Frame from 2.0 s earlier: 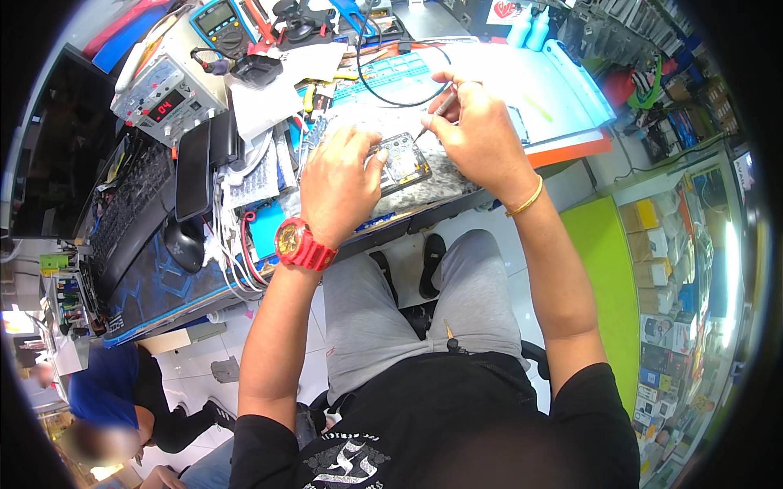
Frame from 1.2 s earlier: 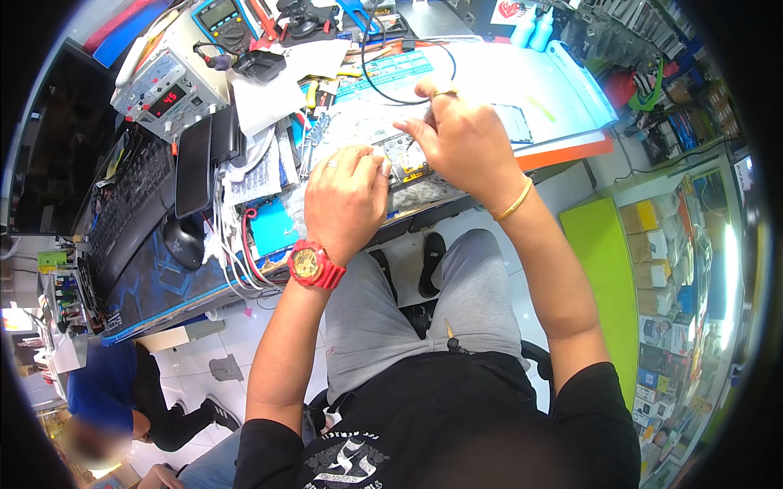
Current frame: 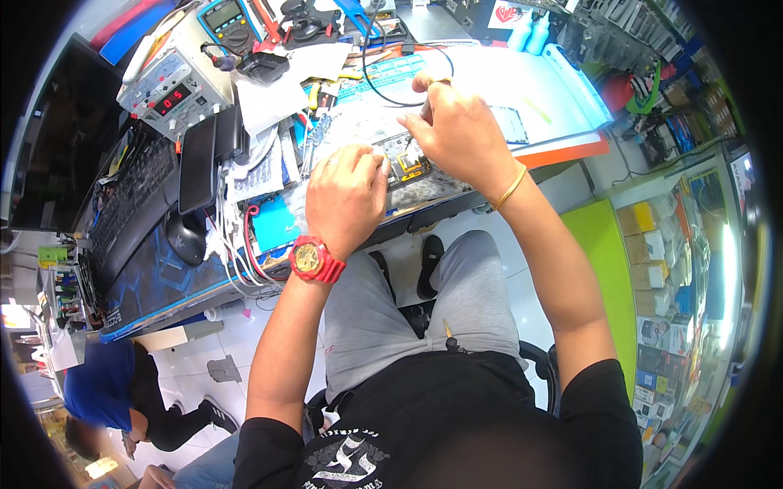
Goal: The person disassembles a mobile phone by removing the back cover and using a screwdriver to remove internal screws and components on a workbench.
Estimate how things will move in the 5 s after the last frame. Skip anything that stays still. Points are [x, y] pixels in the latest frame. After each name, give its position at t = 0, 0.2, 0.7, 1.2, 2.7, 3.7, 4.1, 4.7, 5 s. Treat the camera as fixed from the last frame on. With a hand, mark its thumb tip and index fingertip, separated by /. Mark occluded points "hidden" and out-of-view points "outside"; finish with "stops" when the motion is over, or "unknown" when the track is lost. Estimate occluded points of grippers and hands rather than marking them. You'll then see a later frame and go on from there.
silver precision screwdriver: [425, 114] [416, 117] [423, 114] [426, 116] [422, 118] [429, 119] [437, 119] [456, 136] [459, 138]
left hand: [384, 169]/[378, 165] [383, 168]/[377, 164] [385, 170]/[378, 164] [390, 161]/[382, 148] [389, 156]/[380, 163] [390, 157]/[384, 162] [395, 158]/[384, 154] [395, 154]/[393, 147] [394, 152]/[391, 147]
right hand: [412, 120]/[413, 94] [414, 126]/[408, 100] [408, 119]/[414, 92] [418, 122]/[416, 91] [415, 119]/[421, 100] [416, 125]/[427, 99] [427, 121]/[435, 90] [449, 142]/[453, 111] [452, 146]/[455, 115]

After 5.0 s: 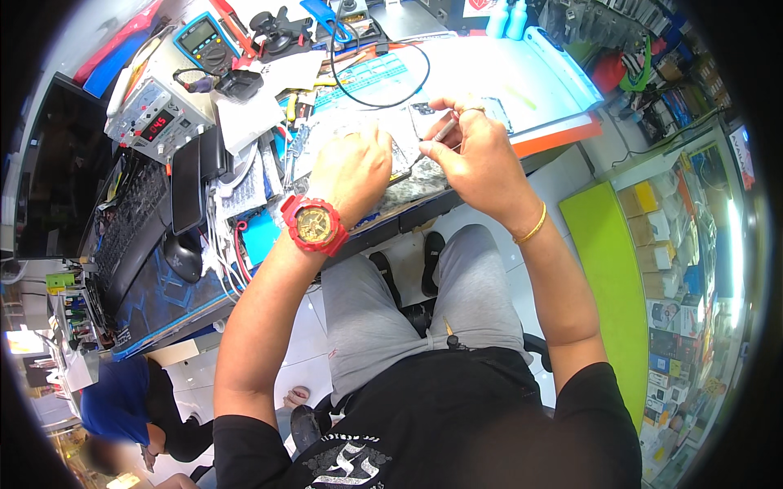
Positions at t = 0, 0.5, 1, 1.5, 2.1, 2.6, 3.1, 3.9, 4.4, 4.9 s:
silver precision screwdriver: [437, 136] [419, 140] [428, 135] [428, 136] [428, 138] [427, 134] [427, 135] [431, 137] [448, 135] [457, 136]
left hand: [376, 155]/[372, 150] [379, 158]/[375, 153] [348, 137]/[349, 130] [345, 141]/[342, 125] [360, 204]/[325, 168] [363, 205]/[324, 168] [361, 203]/[325, 169] [401, 184]/[393, 169] [402, 178]/[400, 170] [406, 180]/[404, 168]
right hand: [430, 144]/[430, 112] [412, 150]/[412, 123] [411, 142]/[416, 113] [418, 147]/[422, 117] [416, 145]/[420, 124] [416, 141]/[417, 111] [415, 150]/[422, 116] [424, 145]/[421, 113] [441, 141]/[443, 108] [447, 143]/[451, 110]

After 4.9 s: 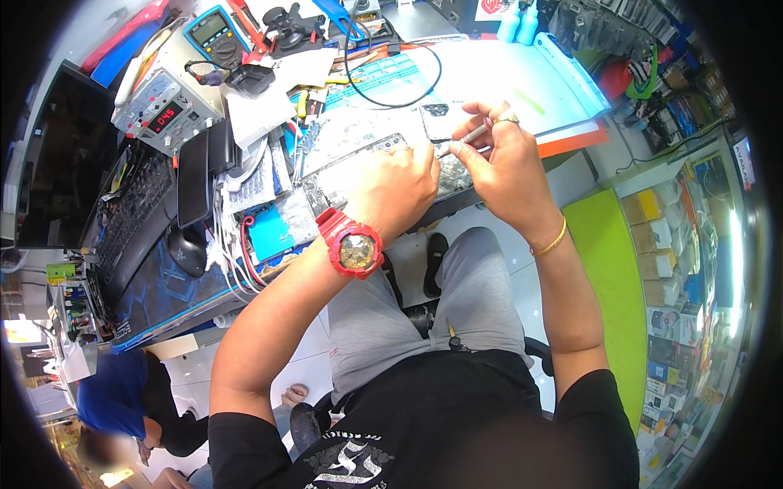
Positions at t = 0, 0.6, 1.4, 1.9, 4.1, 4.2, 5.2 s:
silver precision screwdriver: [467, 138] [462, 141] [438, 138] [442, 134] [431, 135] [433, 137] [461, 107]
left hand: [414, 181]/[413, 168] [389, 152]/[389, 144] [372, 185]/[352, 164] [382, 188]/[355, 176] [403, 168]/[390, 167] [404, 168]/[390, 167] [387, 139]/[374, 138]
right hand: [458, 145]/[463, 113] [454, 147]/[460, 115] [429, 145]/[437, 117] [435, 141]/[430, 117] [424, 141]/[430, 117] [426, 140]/[432, 117] [445, 113]/[461, 79]

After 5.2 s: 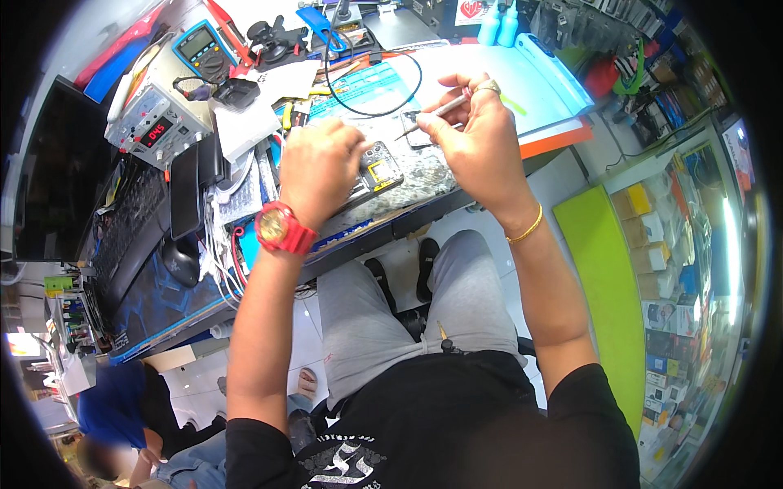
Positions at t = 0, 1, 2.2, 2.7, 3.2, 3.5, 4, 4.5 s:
opened black smartphone: [362, 175] [340, 159] [342, 207] [350, 194] stops
silver precision screwdriver: [438, 112] [489, 154] [492, 164] [460, 163] [447, 178] [433, 171] [401, 164] [412, 155]
left hand: [368, 148]/[356, 148] [338, 195]/[331, 154] [343, 217]/[352, 198] [347, 209]/[370, 198] [370, 213]/[383, 207] [391, 202]/[386, 192] stops
right hand: [422, 120]/[437, 85] [475, 156]/[493, 125] [474, 168]/[493, 133] [447, 166]/[460, 133] [433, 181]/[445, 149] [425, 172]/[435, 142] [391, 174]/[399, 150] [405, 171]/[408, 145]

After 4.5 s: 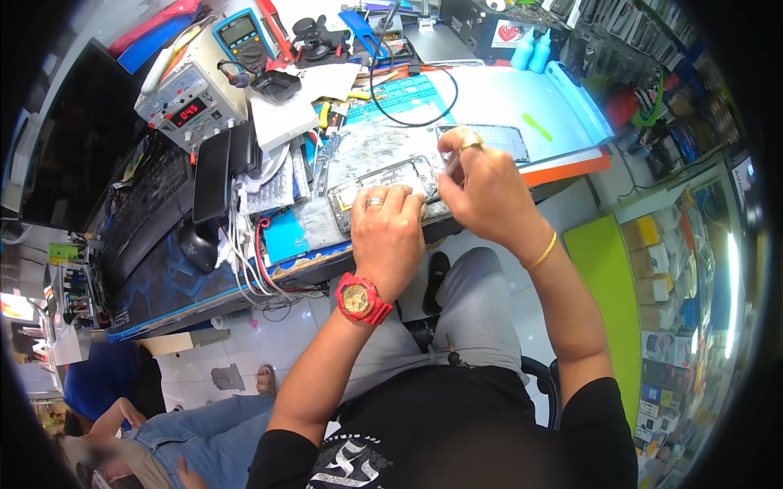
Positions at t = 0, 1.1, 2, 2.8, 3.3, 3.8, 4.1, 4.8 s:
opened black smartphone: [384, 193] [383, 194] [396, 188] [387, 195] [399, 181] [393, 179] [403, 180] [385, 193]
silver precision screwdriver: [449, 167] [451, 168] [473, 169] [463, 166] [479, 150] [484, 141] [478, 145] [458, 159]
left hand: [420, 209]/[418, 201] [423, 209]/[418, 196] [406, 157]/[403, 147] [421, 201]/[417, 192] [434, 192]/[430, 183] [432, 189]/[427, 179] [436, 198]/[433, 182] [420, 198]/[414, 192]
right hand: [441, 182]/[446, 157] [444, 178]/[451, 149] [461, 173]/[469, 146] [459, 174]/[456, 146] [470, 157]/[471, 133] [473, 152]/[471, 124] [484, 158]/[484, 122] [446, 172]/[449, 140]

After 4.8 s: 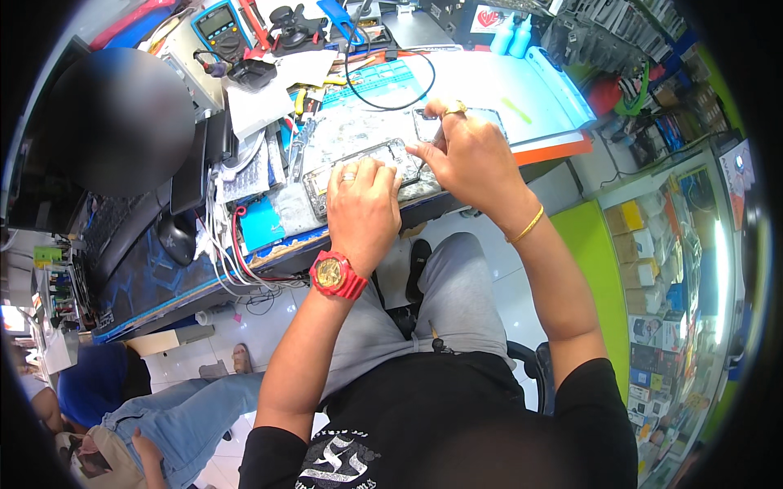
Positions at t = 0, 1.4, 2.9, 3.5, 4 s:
silver precision screwdriver: [434, 141] [445, 143] [451, 153] stops
left hand: [397, 181]/[391, 175] [413, 179]/[407, 167] [408, 177]/[399, 177] stops
right hand: [422, 153]/[425, 121] [436, 151]/[438, 116] [442, 158]/[449, 126] [447, 152]/[454, 133] [446, 153]/[455, 128]

